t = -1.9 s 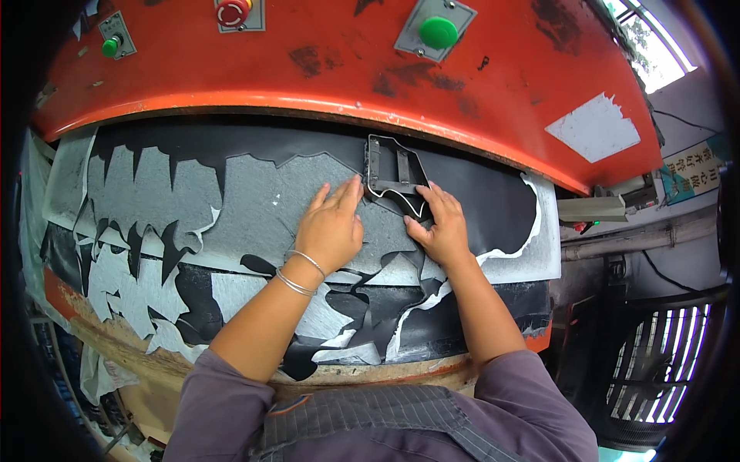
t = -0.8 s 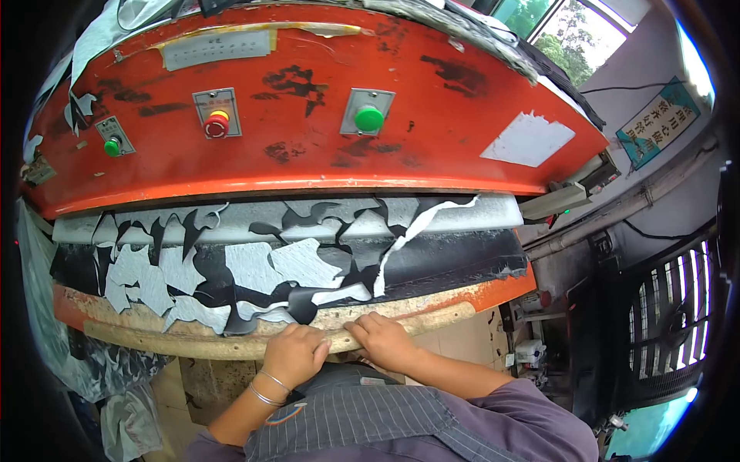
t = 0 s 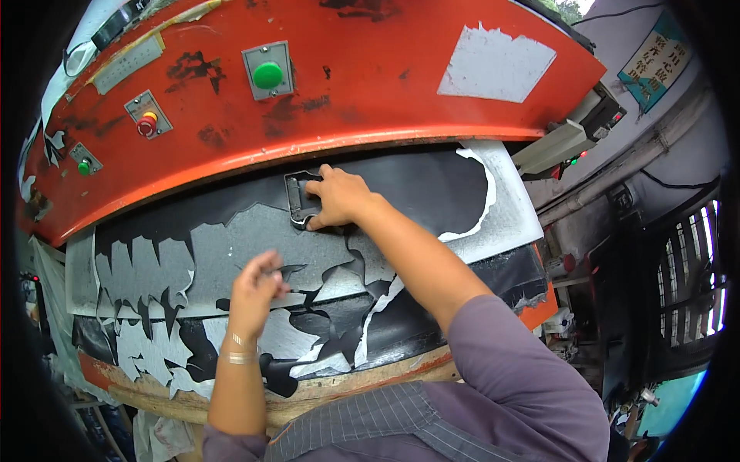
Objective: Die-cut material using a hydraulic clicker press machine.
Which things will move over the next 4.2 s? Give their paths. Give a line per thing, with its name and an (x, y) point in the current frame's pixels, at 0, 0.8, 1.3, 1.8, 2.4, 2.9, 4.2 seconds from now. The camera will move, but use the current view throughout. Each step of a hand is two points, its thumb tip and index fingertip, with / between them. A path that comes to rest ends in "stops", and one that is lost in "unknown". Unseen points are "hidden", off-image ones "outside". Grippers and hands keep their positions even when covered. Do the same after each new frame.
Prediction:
metal cutting die: (305, 199) (366, 180) (372, 183) (371, 188) (371, 188) (371, 188) (423, 288)
sliding press table with wooden handle: (306, 393) (306, 393) (306, 393) (306, 393) (306, 393) (311, 385) (388, 382)
left hand: (279, 277)/(274, 254) (346, 247)/(324, 204) (350, 230)/(333, 195) (176, 213)/(156, 199) (238, 341)/(240, 339) (337, 380)/(329, 382) (428, 312)/(401, 263)
right hand: (314, 223)/(312, 190) (381, 207)/(369, 171) (391, 208)/(401, 171) (368, 212)/(389, 166) (327, 367)/(333, 339) (381, 386)/(374, 371) (435, 305)/(417, 270)

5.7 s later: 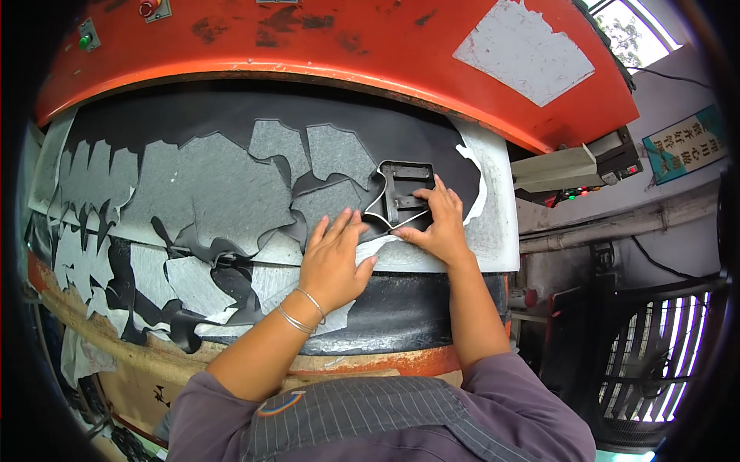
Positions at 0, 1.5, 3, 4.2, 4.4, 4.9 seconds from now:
metal cutting die: (401, 194) hidden (452, 247) (454, 199) (460, 192) (453, 199)
sliding press table with wooden handle: (295, 367) (194, 341) (290, 363) stops
left hand: (371, 261)/(362, 228) (245, 367)/(242, 348) (374, 242)/(367, 184) (410, 253)/(412, 220) stops
right hand: (395, 235)/(417, 196) (299, 382)/(304, 359) (427, 285)/(429, 246) (449, 232)/(457, 192) (457, 224)/(464, 172) (459, 228)/(465, 195)

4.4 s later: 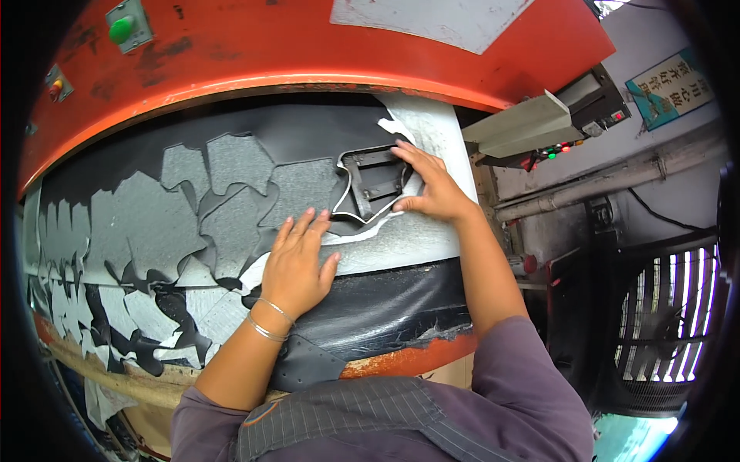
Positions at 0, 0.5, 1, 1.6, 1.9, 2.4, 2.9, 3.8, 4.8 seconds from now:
metal cutting die: (372, 182) (371, 190) (349, 203) (349, 203) (349, 203) (349, 203) (378, 235) (270, 137) (281, 132)
sliding press table with wooden handle: (249, 375) (249, 375) (249, 375) (249, 375) (176, 355) (194, 368) (233, 391) stops
left hand: (334, 257)/(328, 224) (338, 257)/(330, 227) (111, 217)/(94, 195) (48, 250)/(47, 233) (210, 376)/(206, 365) (229, 366)/(222, 364) (358, 262)/(344, 194) (276, 186)/(265, 162) (283, 183)/(275, 161)
right hand: (396, 215)/(394, 152) (402, 217)/(404, 177) (340, 239)/(363, 197) (140, 301)/(162, 265) (261, 374)/(260, 355) (276, 257)/(314, 221) (383, 228)/(388, 195) (318, 151)/(289, 146) (312, 167)/(329, 124)

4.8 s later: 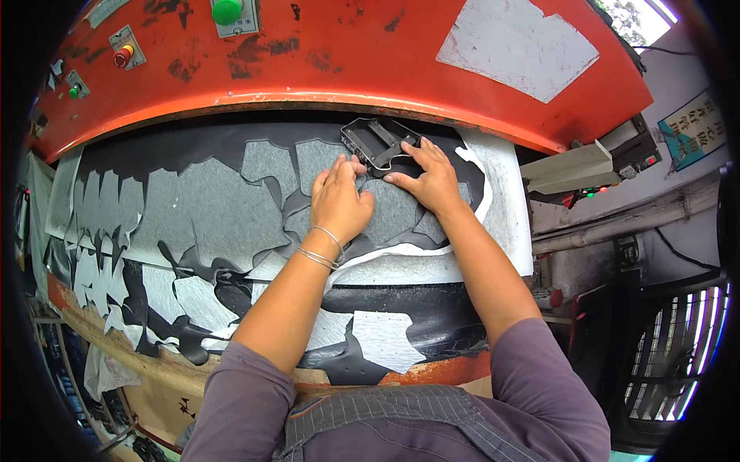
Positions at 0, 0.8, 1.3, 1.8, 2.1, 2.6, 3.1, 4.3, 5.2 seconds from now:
metal cutting die: (379, 144) hidden hidden (371, 158) (379, 147) (373, 169) (409, 249) (438, 148) (446, 148)
sliding press table with wooden handle: (295, 379) (295, 379) (231, 393) (262, 398) (305, 387) stops
left hand: (362, 192)/(357, 170) (68, 130)/(48, 139) (270, 399)/(268, 389) (307, 391)/(296, 389) (340, 342)/(338, 338) (340, 264)/(308, 204) (375, 272)/(370, 272) (396, 203)/(384, 163) (407, 199)/(407, 161)
right hand: (388, 181)/(406, 144) (166, 84)/(210, 42) (324, 427)/(318, 391) (354, 415)/(349, 393) (345, 185)/(371, 152) (352, 198)/(369, 187) (411, 270)/(401, 254) (444, 190)/(471, 151) (451, 175)/(460, 151)

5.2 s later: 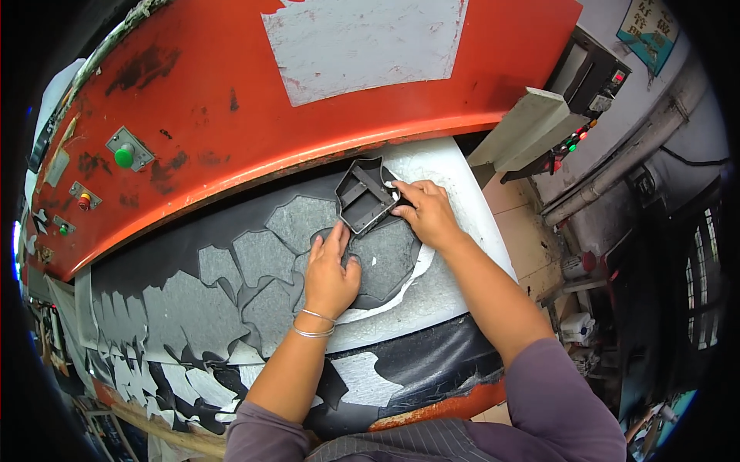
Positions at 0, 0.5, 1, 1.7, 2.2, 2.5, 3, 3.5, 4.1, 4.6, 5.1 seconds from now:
metal cutting die: (367, 195) (367, 197) (365, 190) (362, 181) (347, 181) (369, 170) (368, 171) (366, 191) (380, 213) (373, 190) (359, 188)
left hand: (350, 259)/(336, 222) (339, 244)/(330, 216) (343, 242)/(330, 202) (319, 252)/(307, 211) (316, 247)/(298, 204) (316, 252)/(292, 209) (323, 256)/(294, 215) (337, 261)/(318, 223) (341, 255)/(329, 228) (355, 257)/(350, 232) (328, 234)/(322, 209)
right hand: (395, 213)/(396, 185) (400, 212)/(399, 185) (397, 205)/(398, 178) (391, 218)/(393, 185) (403, 238)/(397, 194) (415, 217)/(409, 191) (411, 215)/(403, 182) (412, 210)/(404, 170) (380, 185)/(378, 179) (398, 181)/(401, 185) (384, 230)/(399, 164)

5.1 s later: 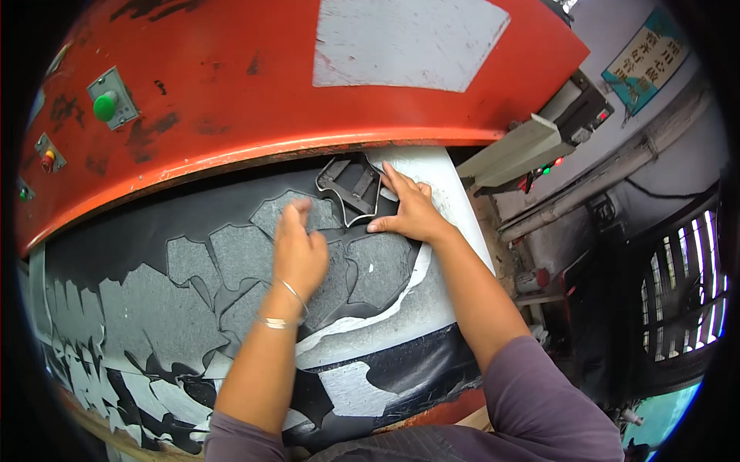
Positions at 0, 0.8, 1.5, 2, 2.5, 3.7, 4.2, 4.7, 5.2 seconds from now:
metal cutting die: (350, 187) (351, 185) (347, 194) hidden hidden (369, 198) (396, 380) (416, 326) (439, 334)
sliding press table with wooden handle: hidden hidden (280, 455) (280, 455) (229, 450) (258, 436) stops
white-backed cut leather piece: (356, 389) (356, 389) (356, 389) (356, 389) (356, 389) (356, 389) (356, 389) (356, 389) (373, 398)
black cut leather piece: hidden hidden hidden hidden hidden hidden (374, 410) (265, 414) (312, 447)
left hand: (314, 235)/(309, 206) (309, 215)/(309, 190) (302, 225)/(296, 193) unknown
right hand: (371, 234)/(390, 167) (368, 230)/(386, 168) (365, 231)/(386, 171) (73, 216)/(95, 161) outside/(296, 450) (372, 233)/(384, 208) (404, 418)/(392, 393) (410, 359)/(420, 331) (382, 424)/(380, 372)

